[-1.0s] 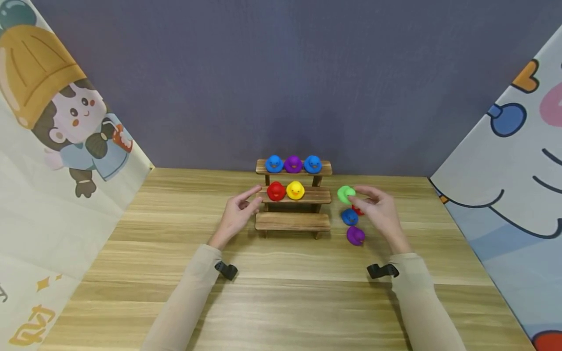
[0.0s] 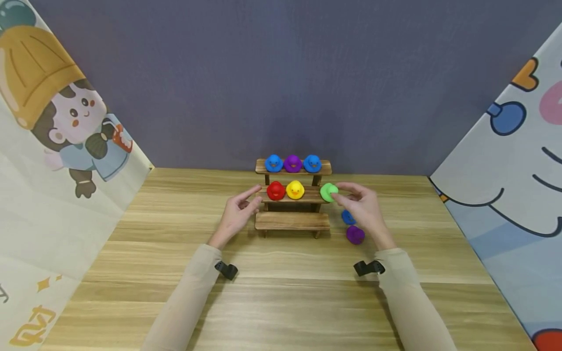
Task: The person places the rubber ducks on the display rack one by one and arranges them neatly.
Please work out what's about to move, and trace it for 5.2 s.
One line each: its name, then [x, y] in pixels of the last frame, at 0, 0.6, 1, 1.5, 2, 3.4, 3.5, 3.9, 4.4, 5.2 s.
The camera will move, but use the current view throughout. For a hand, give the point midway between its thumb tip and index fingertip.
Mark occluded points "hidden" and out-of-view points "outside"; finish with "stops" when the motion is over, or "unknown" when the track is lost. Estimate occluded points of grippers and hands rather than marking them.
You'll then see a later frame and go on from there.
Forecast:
green rubber duck: [329, 192] [320, 193] [319, 192] [316, 192] stops
right hand: [337, 192] [328, 191] [325, 191] [322, 190] [319, 188] [338, 196] [339, 197] [344, 203] [353, 211] [363, 223]

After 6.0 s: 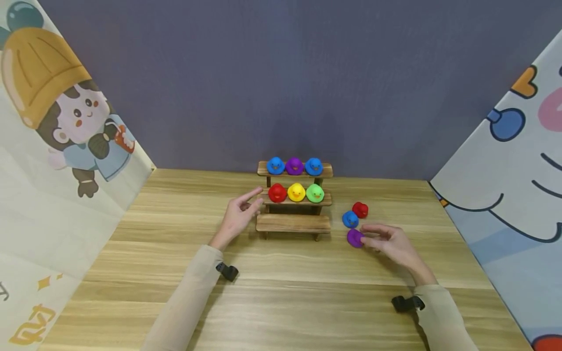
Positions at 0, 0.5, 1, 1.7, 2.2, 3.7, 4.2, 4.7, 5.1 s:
purple rubber duck: [356, 238] [355, 238] [356, 237] [354, 234] [349, 229] [325, 222] [314, 222] [304, 221] [296, 222]
right hand: [365, 235] [365, 238] [365, 236] [363, 232] [358, 227] [332, 221] [321, 221] [311, 220] [301, 220]

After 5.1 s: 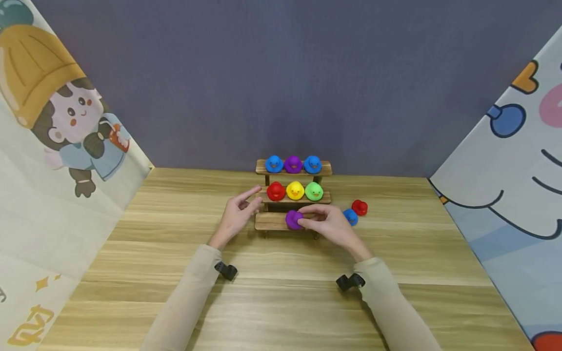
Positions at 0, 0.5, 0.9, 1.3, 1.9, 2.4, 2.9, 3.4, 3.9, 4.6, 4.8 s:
purple rubber duck: [295, 220] [287, 220] [282, 220] [279, 220] stops
right hand: [301, 219] [292, 219] [287, 219] [283, 219] [279, 219] [279, 219] [279, 219] [292, 215] [307, 214] [328, 207] [334, 206]

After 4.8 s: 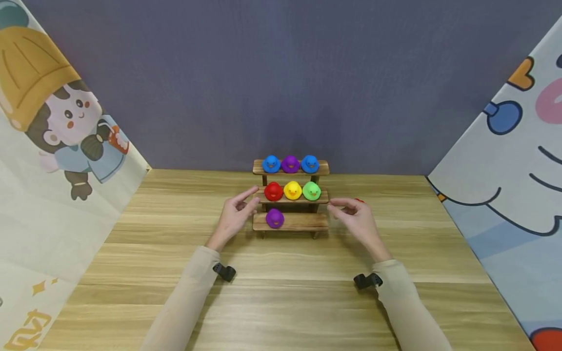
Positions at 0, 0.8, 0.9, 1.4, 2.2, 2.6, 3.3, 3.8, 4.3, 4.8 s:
right hand: [332, 205] [349, 203] [348, 204] [349, 205] [349, 210] [349, 211] stops

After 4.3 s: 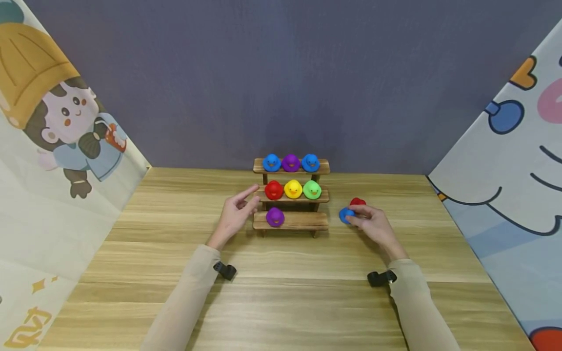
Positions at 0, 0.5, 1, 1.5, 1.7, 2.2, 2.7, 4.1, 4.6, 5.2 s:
blue rubber duck: [347, 215] [347, 216] [346, 216] [345, 214] [344, 215] [341, 216] [340, 216] [339, 216] [336, 215] [331, 214]
right hand: [351, 213] [350, 214] [350, 212] [349, 210] [348, 209] [346, 211] [345, 211] [343, 211] [339, 210] [335, 210]

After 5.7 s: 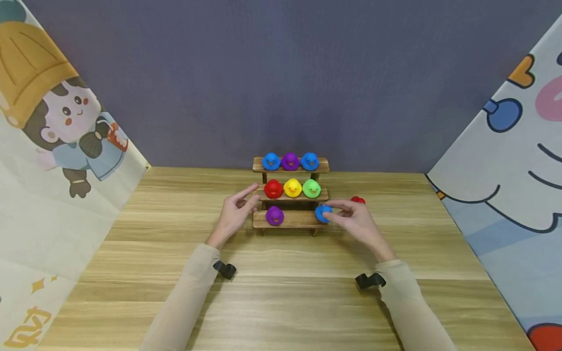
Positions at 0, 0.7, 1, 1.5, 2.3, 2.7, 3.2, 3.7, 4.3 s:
blue rubber duck: [323, 214] [313, 216] [310, 219] [309, 218] [304, 218] [298, 217] stops
right hand: [327, 210] [315, 214] [313, 216] [312, 217] [305, 215] [298, 214] stops

